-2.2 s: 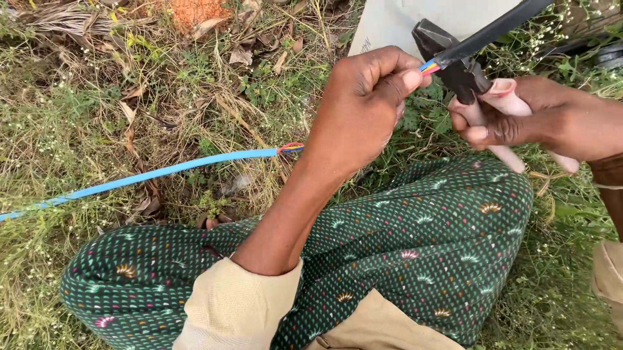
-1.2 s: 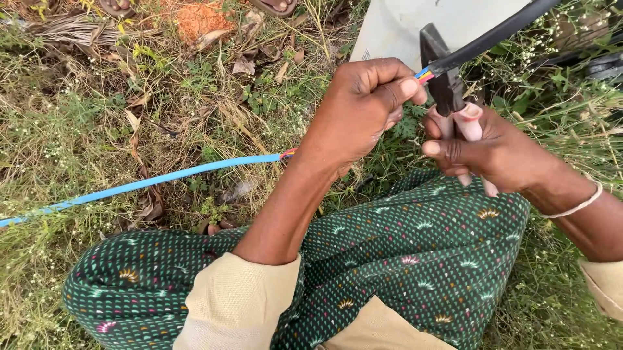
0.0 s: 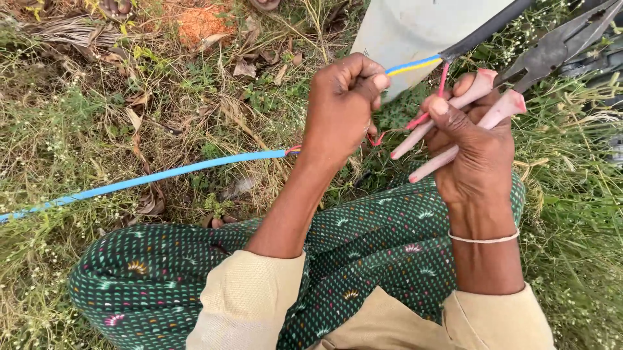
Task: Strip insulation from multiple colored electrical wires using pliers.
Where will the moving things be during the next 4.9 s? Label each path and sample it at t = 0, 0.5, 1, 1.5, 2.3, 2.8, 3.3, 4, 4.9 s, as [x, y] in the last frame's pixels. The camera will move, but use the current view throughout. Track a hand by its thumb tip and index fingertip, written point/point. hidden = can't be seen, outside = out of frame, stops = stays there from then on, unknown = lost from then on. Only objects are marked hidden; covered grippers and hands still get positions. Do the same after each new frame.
pink-handled pliers: [511, 83] [495, 73] [419, 154] [408, 125] [405, 123] [405, 124] [404, 127] [404, 124] [423, 154]
black cable with red, yellow and blue wires: [450, 53] [453, 53] [453, 45] [446, 47] [448, 43] [449, 44] [450, 42] [452, 42] [451, 37]
left hand: [386, 79]/[384, 85] [398, 121]/[397, 115] [387, 112]/[391, 120] [346, 80]/[385, 122] [379, 120]/[384, 121] [382, 116]/[385, 120] [381, 115]/[382, 124] [358, 117]/[380, 118] [347, 125]/[376, 113]
right hand: [434, 104]/[465, 84] [423, 98]/[442, 90] [400, 187]/[399, 158] [393, 171]/[383, 137] [385, 158]/[388, 146] [387, 159]/[395, 154] [395, 166]/[388, 144] [384, 150]/[400, 150] [393, 174]/[396, 148]

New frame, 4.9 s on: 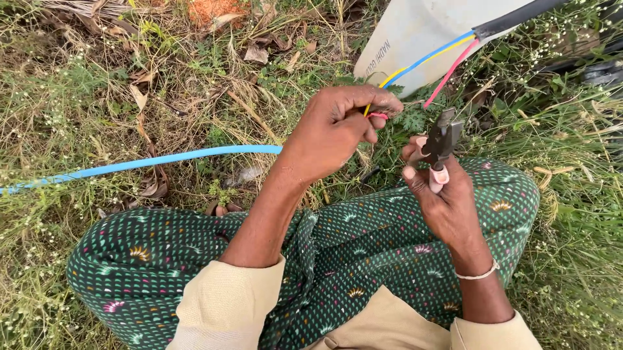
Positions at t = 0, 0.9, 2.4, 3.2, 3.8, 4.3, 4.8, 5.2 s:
pink-handled pliers: [439, 153] [405, 143] [433, 107] [387, 93] [414, 150] [439, 167] [420, 89] [410, 147]
black cable with red, yellow and blue wires: [483, 31] [479, 23] [493, 7] [445, 16] [479, 16] [512, 26] [506, 9] outside
light blue cable with colored wires: [177, 157] [178, 160] [177, 165] [178, 169] [184, 158] [176, 161] [173, 175] [177, 155]
left hand: [365, 119]/[397, 108] [371, 122]/[405, 76] [358, 124]/[371, 127] [327, 145]/[338, 141] [351, 153]/[351, 144] [322, 139]/[330, 131] [329, 140]/[337, 141] [333, 125]/[346, 115]
right hand: [406, 172]/[411, 145] [402, 160]/[419, 141] [410, 130]/[409, 118] [361, 100]/[366, 99] [366, 148]/[380, 146] [397, 148]/[413, 152] [371, 88]/[385, 89] [368, 133]/[383, 132]

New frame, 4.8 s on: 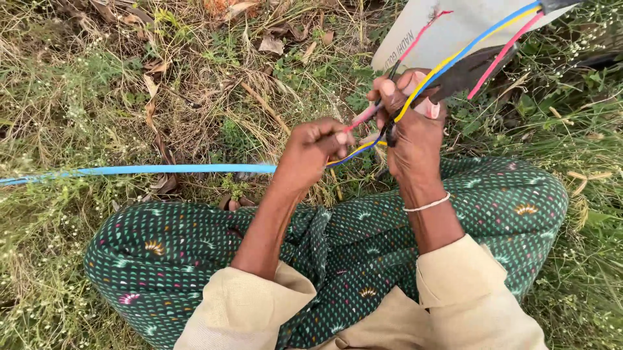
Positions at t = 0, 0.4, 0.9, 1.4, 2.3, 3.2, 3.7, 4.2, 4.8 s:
pink-handled pliers: [443, 89] [430, 150] [419, 156] [424, 159] [475, 138] [466, 103] [461, 102] [465, 108] [484, 98]
black cable with red, yellow and blue wires: [543, 7] outside outside outside outside outside outside outside outside
light blue cable with colored wires: [185, 169] [191, 149] [195, 157] [188, 151] [186, 158] [191, 156] [193, 153] [192, 155] [193, 146]
left hand: [344, 138]/[351, 140] [351, 125]/[366, 114] [388, 183]/[398, 155] [373, 142]/[390, 119] [367, 131]/[348, 116] [414, 97]/[433, 80] [409, 97]/[448, 68] [412, 96]/[440, 74] outside
right hand: [391, 87]/[406, 88] [386, 133]/[402, 133] [405, 161]/[406, 150] [403, 213]/[408, 152] [432, 177]/[448, 134] [430, 159]/[440, 108] [438, 158]/[445, 111] [448, 147]/[469, 104] [461, 130]/[490, 92]

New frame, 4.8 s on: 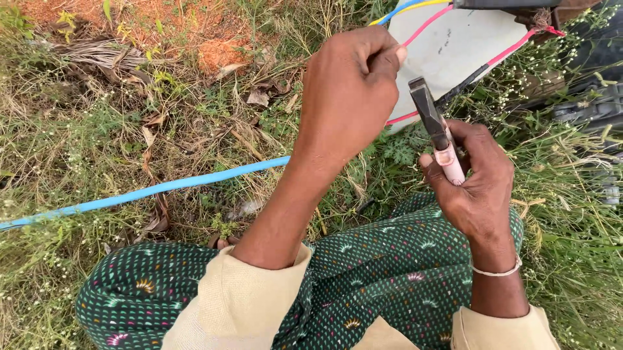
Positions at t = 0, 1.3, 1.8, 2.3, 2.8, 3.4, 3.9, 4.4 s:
pink-handled pliers: [436, 131] [405, 137] [410, 143] [410, 140] [406, 145] [400, 146] [440, 160] [397, 175]
black cable with red, yellow and blue wires: [460, 4] [462, 11] [399, 17] [409, 20] [398, 25] [402, 28] [433, 28] [407, 26]
left hand: [402, 50]/[400, 59] [382, 119]/[389, 119] [379, 125]/[388, 118] [385, 135]/[381, 129] [383, 133]/[385, 126] [373, 139]/[386, 131] [353, 114]/[359, 107] [361, 131]/[374, 114]
right hand: [422, 158]/[440, 126] [386, 179]/[390, 151] [397, 194]/[389, 161] [398, 178]/[406, 145] [397, 198]/[387, 158] [377, 188]/[379, 172] [392, 186]/[387, 186] [379, 208]/[383, 176]

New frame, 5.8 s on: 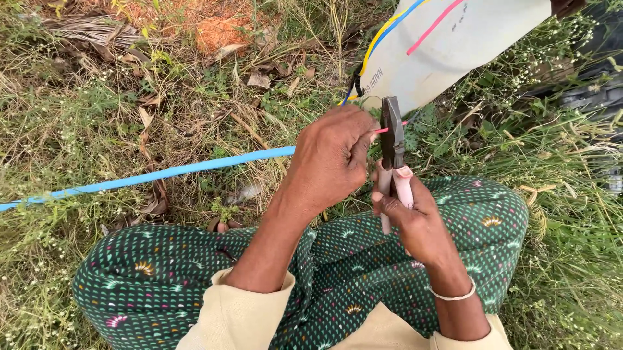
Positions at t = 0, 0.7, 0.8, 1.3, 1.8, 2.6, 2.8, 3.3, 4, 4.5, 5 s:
pink-handled pliers: [393, 158] [391, 156] [391, 158] [430, 145] [424, 150] [474, 119] [480, 125] [495, 120] [510, 136] [429, 186] [422, 162]
black cable with red, yellow and blue wires: [419, 4] [417, 5] [426, 4] outside [469, 13] [481, 42] [479, 49] [485, 53] [489, 59] [483, 52] [487, 50]
light blue cable with colored wires: [180, 170] [180, 173] [180, 174] [174, 175] [179, 172] [180, 173] [179, 174] [185, 183] [181, 176] [166, 174] [170, 173]
left hand: [367, 138]/[369, 131] [371, 135]/[369, 133] [373, 137]/[370, 135] [368, 141]/[347, 148] [361, 98]/[360, 93] [369, 133]/[382, 127] [384, 147]/[386, 124] [384, 143]/[386, 138] [384, 164]/[389, 162] [364, 167]/[377, 148] [379, 158]/[390, 149]
right hand: [376, 196]/[377, 178] [374, 192]/[378, 171] [374, 192]/[378, 169] [396, 183]/[401, 145] [398, 189]/[404, 148] [400, 134]/[422, 119] [414, 144]/[432, 128] [419, 133]/[446, 114] [423, 144]/[451, 125] [407, 213]/[405, 183] [404, 202]/[396, 173]

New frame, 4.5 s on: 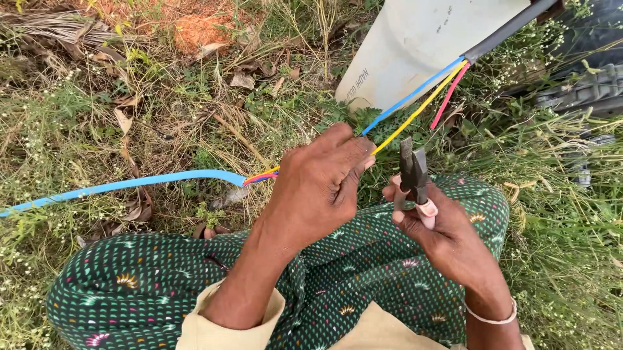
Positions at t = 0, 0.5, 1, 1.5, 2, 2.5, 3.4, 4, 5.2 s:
pink-handled pliers: [417, 187] [410, 163] [405, 158] [404, 155] [404, 155] [406, 156] [400, 158] [406, 162] [397, 174]
black cable with red, yellow and blue wires: [472, 54] [477, 53] [478, 53] [477, 53] [479, 52] [480, 52] [477, 51] [478, 52] [483, 47]
left hand: [354, 170]/[367, 150] [369, 161]/[380, 151] [369, 163]/[388, 142] [370, 164]/[386, 149] [371, 163]/[388, 146] [372, 161]/[387, 146] [372, 158]/[384, 146] [370, 163]/[388, 150] [345, 165]/[358, 164]
right hand: [396, 214]/[393, 184] [393, 203]/[385, 175] [389, 187]/[387, 176] [384, 187]/[386, 171] [379, 177]/[381, 169] [380, 175]/[383, 169] [377, 179]/[388, 173] [377, 183]/[390, 177] [385, 208]/[382, 180]

